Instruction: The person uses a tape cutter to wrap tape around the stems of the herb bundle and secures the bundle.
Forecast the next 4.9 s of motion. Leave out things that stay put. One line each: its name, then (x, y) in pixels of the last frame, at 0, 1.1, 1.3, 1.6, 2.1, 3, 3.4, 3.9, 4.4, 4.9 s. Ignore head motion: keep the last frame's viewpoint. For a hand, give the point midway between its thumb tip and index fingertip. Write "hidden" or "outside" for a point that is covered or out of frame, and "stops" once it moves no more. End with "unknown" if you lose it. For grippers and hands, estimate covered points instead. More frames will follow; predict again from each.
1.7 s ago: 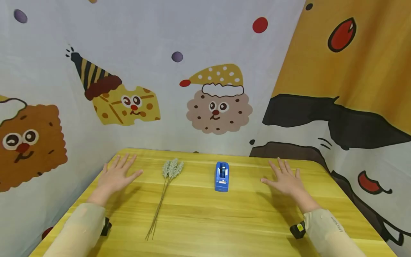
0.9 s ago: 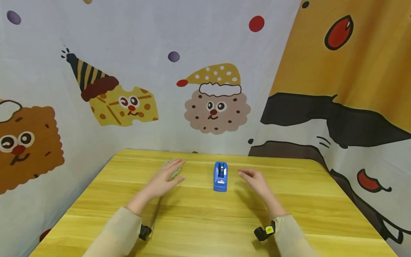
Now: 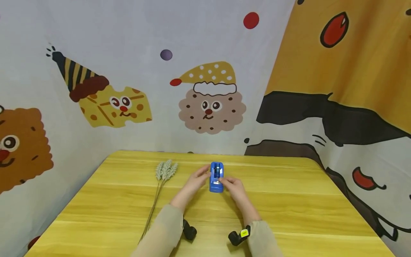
right hand: (221, 180) (218, 181) (218, 181) (218, 180) (218, 180) (218, 180) (219, 181) (218, 182) (218, 185) (218, 188)

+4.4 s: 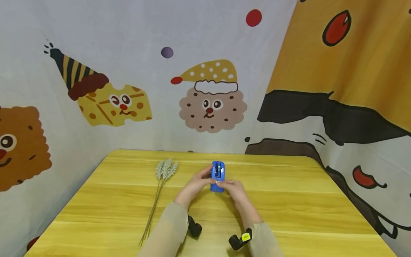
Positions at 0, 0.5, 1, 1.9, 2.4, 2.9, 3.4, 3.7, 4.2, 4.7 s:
strip of clear tape: (218, 181) (219, 184) (219, 186) (219, 189) (219, 191) (219, 193) (219, 195) (218, 196) (219, 198) (219, 200)
right hand: (219, 184) (219, 187) (219, 191) (220, 197) (220, 201) (219, 204) (219, 208) (219, 211) (219, 214) (219, 216)

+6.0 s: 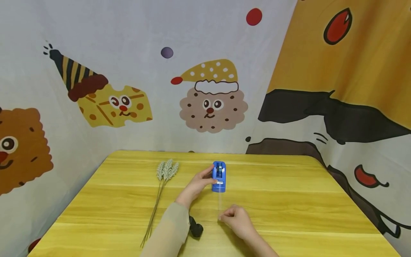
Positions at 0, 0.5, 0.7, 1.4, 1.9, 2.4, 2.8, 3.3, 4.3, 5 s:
dried herb bundle: (161, 188) (161, 188) (161, 188) (161, 188) (161, 190) (161, 189) (161, 189) (160, 188) (159, 186) (158, 171)

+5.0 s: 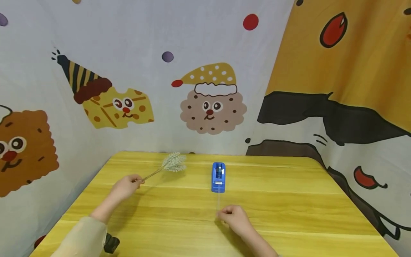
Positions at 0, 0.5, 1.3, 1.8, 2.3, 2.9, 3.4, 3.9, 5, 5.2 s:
dried herb bundle: (159, 171) (165, 174) (183, 224) (197, 235) (213, 229) (222, 210) (225, 201) (226, 206) (230, 200) (230, 200)
left hand: (142, 183) (146, 185) (161, 220) (175, 229) (195, 227) (207, 214) (209, 206) (210, 209) (213, 206) (212, 206)
right hand: (218, 218) (218, 216) (219, 214) (216, 212) (216, 210) (217, 208) (217, 208) (218, 212) (220, 202) (219, 201)

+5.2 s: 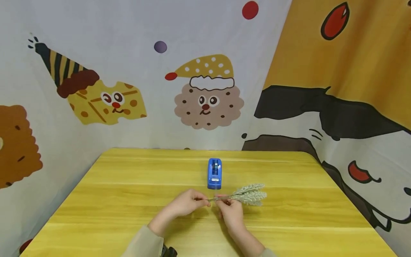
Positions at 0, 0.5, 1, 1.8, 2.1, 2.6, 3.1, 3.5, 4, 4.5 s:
right hand: (217, 199) (218, 198) (216, 200) (214, 210) (217, 215) (227, 197) (227, 207) stops

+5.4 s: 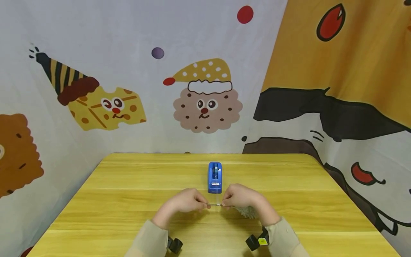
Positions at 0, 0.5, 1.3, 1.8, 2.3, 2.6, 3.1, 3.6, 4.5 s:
left hand: (208, 208) (208, 207) (207, 206) (208, 205) (206, 202) (206, 204) (207, 204) (207, 200) (206, 200)

